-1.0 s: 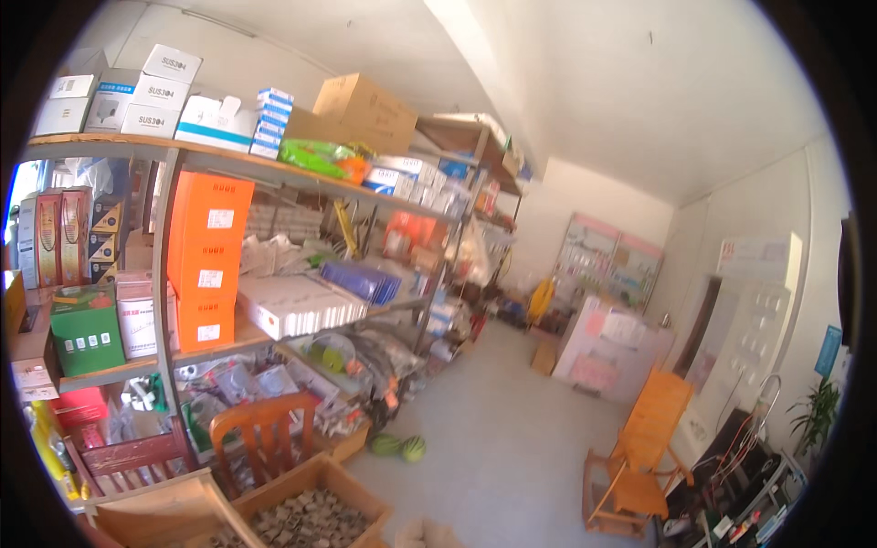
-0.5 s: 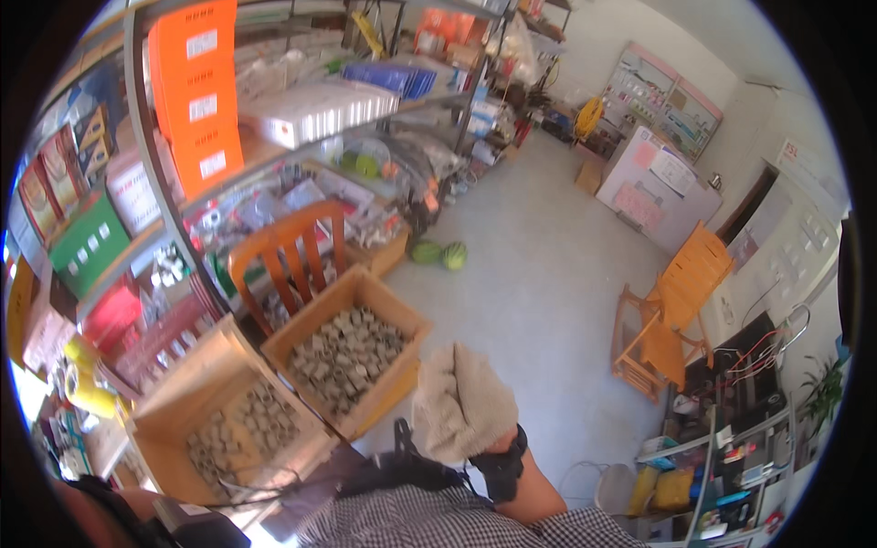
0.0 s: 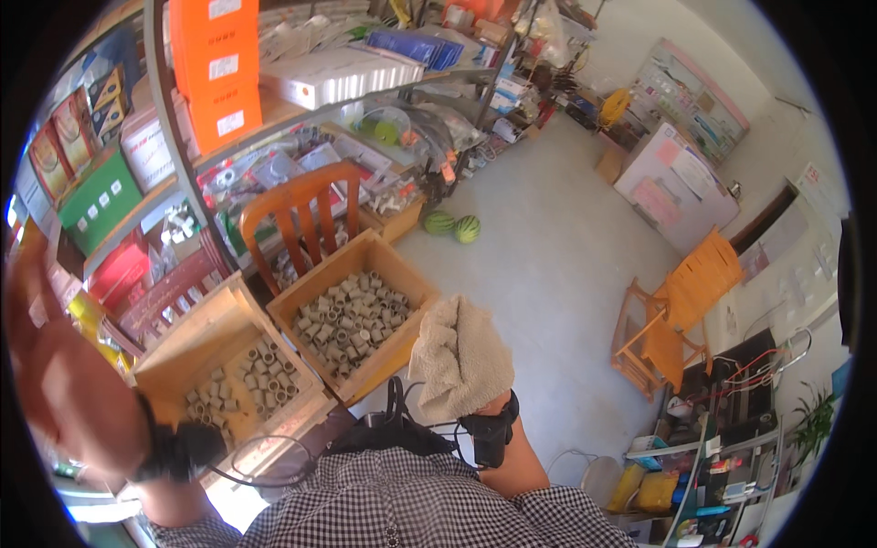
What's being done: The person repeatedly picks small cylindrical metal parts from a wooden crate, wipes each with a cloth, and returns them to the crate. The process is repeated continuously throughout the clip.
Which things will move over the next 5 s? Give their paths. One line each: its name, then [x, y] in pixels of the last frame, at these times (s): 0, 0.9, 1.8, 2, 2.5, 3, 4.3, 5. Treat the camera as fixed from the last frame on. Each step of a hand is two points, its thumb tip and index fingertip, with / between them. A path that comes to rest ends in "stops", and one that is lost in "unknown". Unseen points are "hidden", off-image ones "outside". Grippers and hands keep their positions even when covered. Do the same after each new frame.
beige cloth: [459, 359] [496, 396] [437, 333] [420, 340] [411, 369] [431, 374] [424, 373] [451, 387]
small gray cylindrical fitting: hidden hidden [238, 303] [338, 333] [390, 362] [400, 362] [371, 370] [396, 364]
right hand: [454, 308]/[446, 340] [468, 373]/[491, 352] [391, 321]/[390, 285] [426, 302]/[386, 279] [397, 328]/[375, 323] [418, 341]/[392, 322] [421, 328]/[395, 333] [415, 371]/[408, 348]

